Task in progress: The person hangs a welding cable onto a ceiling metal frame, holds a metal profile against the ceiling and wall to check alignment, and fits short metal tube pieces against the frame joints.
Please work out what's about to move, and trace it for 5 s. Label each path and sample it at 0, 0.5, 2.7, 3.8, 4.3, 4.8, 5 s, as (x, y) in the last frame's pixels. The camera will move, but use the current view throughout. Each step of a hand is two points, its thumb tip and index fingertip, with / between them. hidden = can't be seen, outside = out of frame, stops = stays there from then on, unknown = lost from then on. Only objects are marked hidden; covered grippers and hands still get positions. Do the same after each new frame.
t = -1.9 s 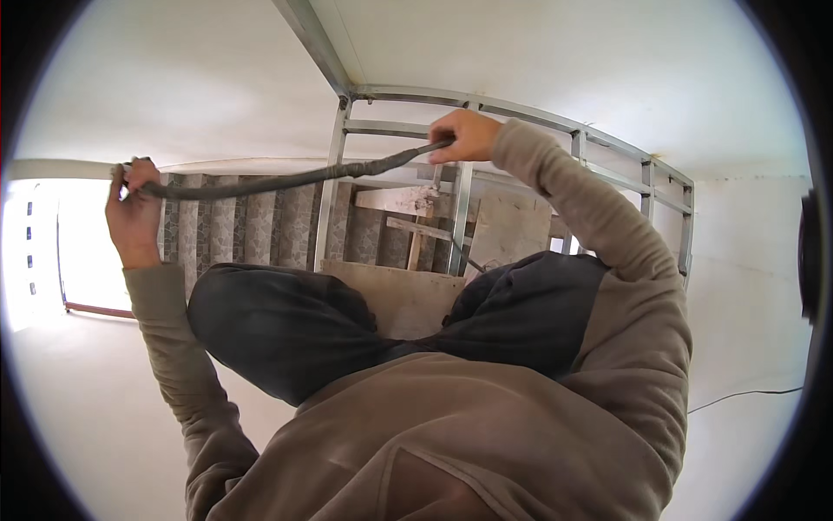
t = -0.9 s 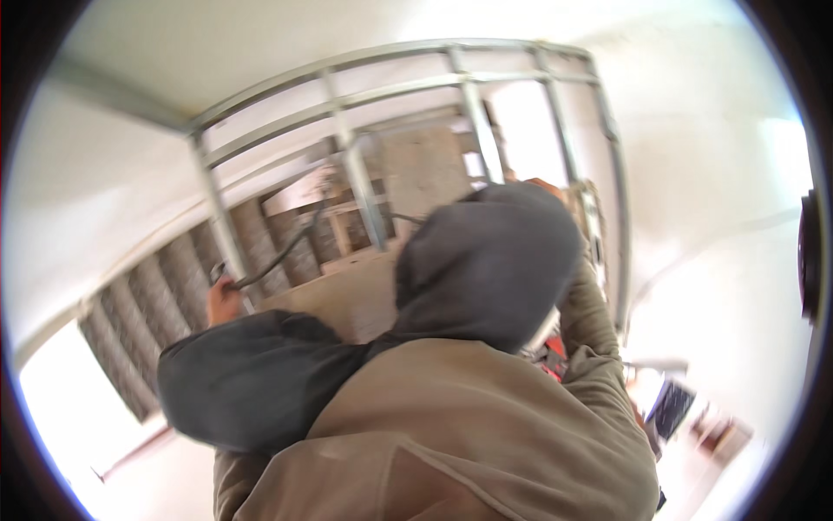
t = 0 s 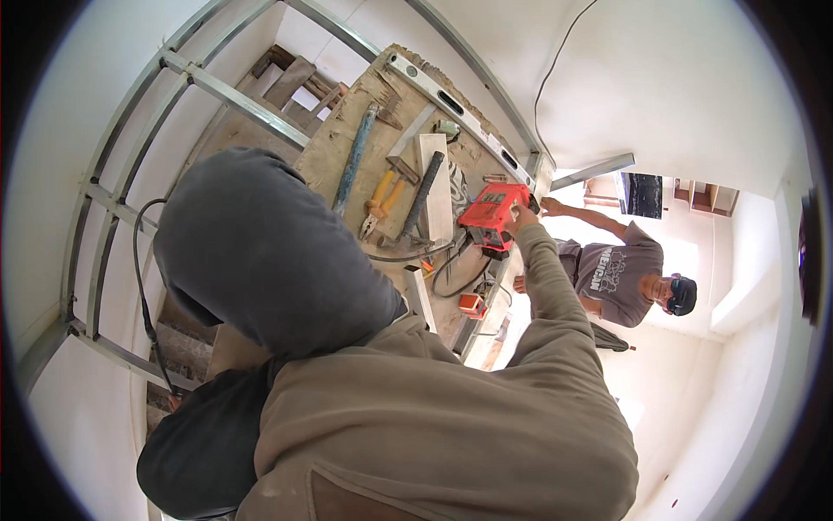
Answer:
welding electrode holder with black cable: hidden hidden (113, 450) (91, 474) (74, 421) (49, 272) (69, 188)
right hand: (505, 218)/(513, 208) (509, 177)/(519, 174) (146, 296)/(111, 289) (244, 78)/(240, 75) (141, 280)/(145, 282) (160, 197)/(163, 193) (150, 161)/(150, 156)

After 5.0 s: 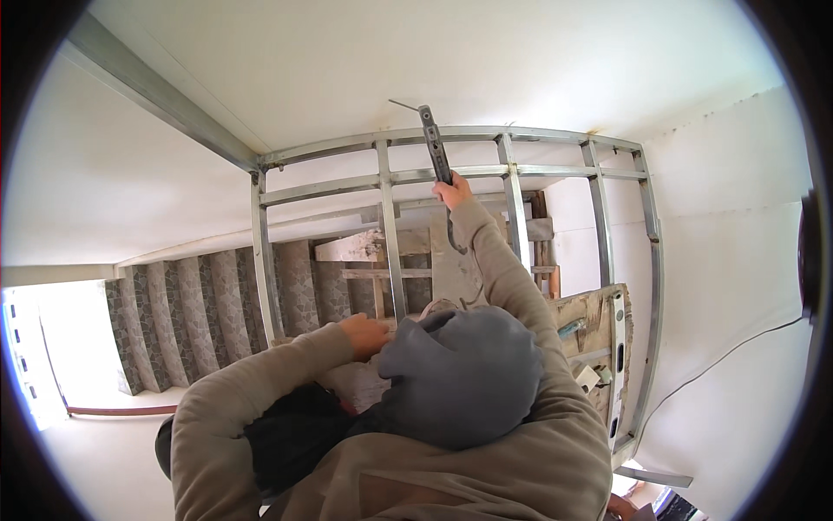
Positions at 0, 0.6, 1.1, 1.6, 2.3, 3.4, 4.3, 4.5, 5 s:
welding electrode holder with black cable: (436, 151) (448, 176) (441, 170) (426, 174) (426, 174) (426, 174) hidden hidden hidden
left hand: (373, 346)/(385, 339) (244, 356)/(248, 327) (233, 362)/(232, 332) (231, 379)/(210, 347) (204, 466)/(175, 455) unknown
right hand: (433, 186)/(436, 183) (427, 201)/(437, 200) (436, 209)/(464, 193) (454, 214)/(474, 205) (547, 310)/(549, 282) unknown

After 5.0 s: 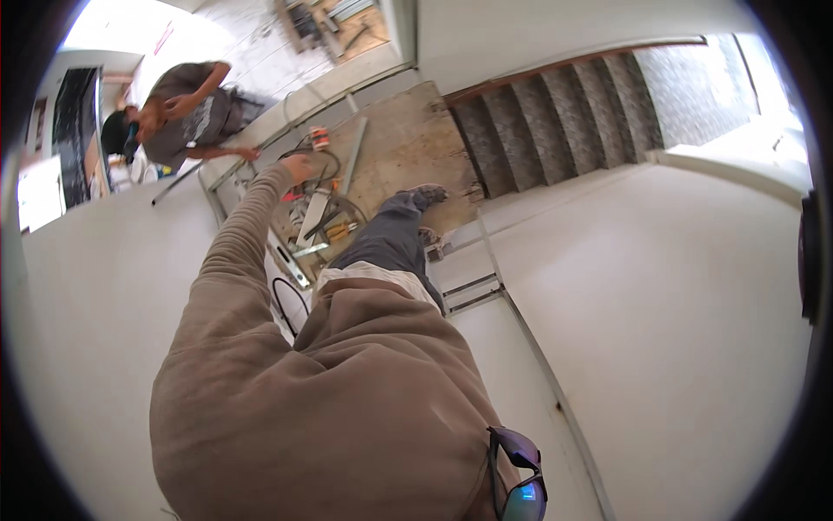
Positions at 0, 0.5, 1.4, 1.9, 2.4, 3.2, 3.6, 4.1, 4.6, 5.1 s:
short rectangular metal tube: (354, 155) (354, 155) (368, 151) (378, 136) (585, 172) hidden hidden hidden hidden hidden
left hand: (317, 170)/(316, 160) (329, 228)/(330, 227) (365, 166)/(357, 161) (376, 145)/(374, 134) (590, 189)/(610, 184) unknown
right hand: (478, 388)/(477, 388) (519, 340)/(514, 339) (470, 251)/(467, 237) (458, 373)/(446, 350) outside outside stops

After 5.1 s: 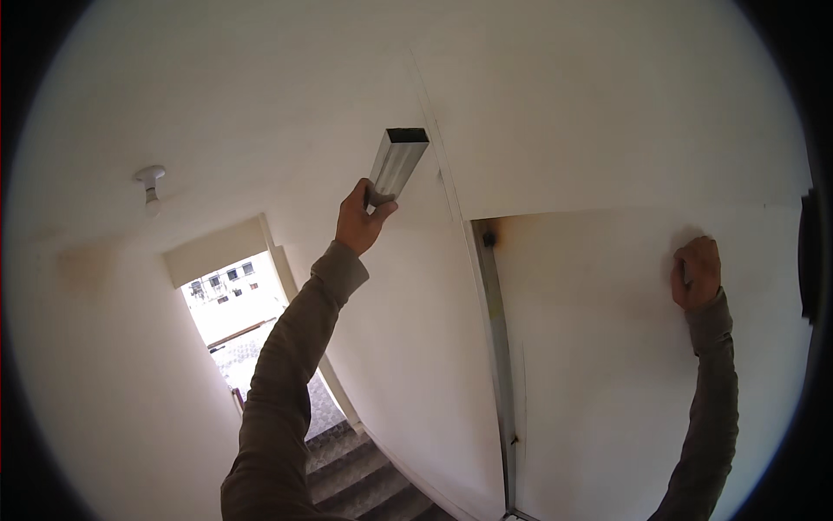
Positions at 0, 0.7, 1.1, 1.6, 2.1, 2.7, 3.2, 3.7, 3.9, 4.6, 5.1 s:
short rectangular metal tube: (393, 172) (348, 296) (332, 324) (337, 336) (421, 366) (427, 304) (417, 326) (458, 330) (455, 321) (422, 142) (423, 142)
left hand: (393, 200)/(379, 192) (327, 239)/(360, 233) (308, 275)/(349, 251) (312, 302)/(364, 277) (456, 392)/(489, 375) (469, 366)/(465, 332) (480, 390)/(478, 361) (487, 384)/(476, 365) (479, 368)/(469, 348) (440, 142)/(423, 151) (438, 134)/(419, 143)
right hand: (685, 261)/(683, 257) (683, 247)/(683, 242) (694, 238)/(696, 228) (687, 250)/(688, 245) (498, 408)/(510, 371) (461, 383)/(478, 362) (472, 396)/(460, 357) (482, 419)/(455, 399) (483, 410)/(475, 392) (669, 274)/(671, 274) (668, 273)/(669, 272)

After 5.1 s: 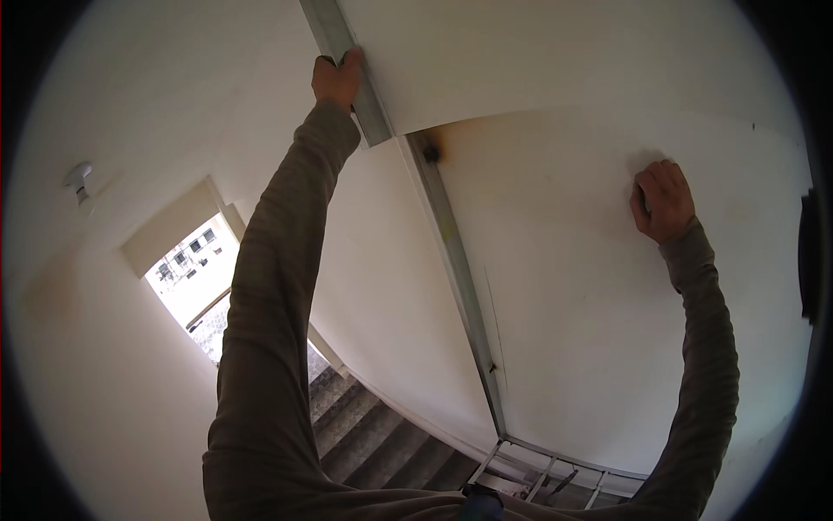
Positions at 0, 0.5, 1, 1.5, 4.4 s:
right hand: (642, 184)/(644, 183) (643, 183)/(644, 182) (643, 182)/(645, 182) (642, 184)/(645, 185) (666, 174)/(663, 147)

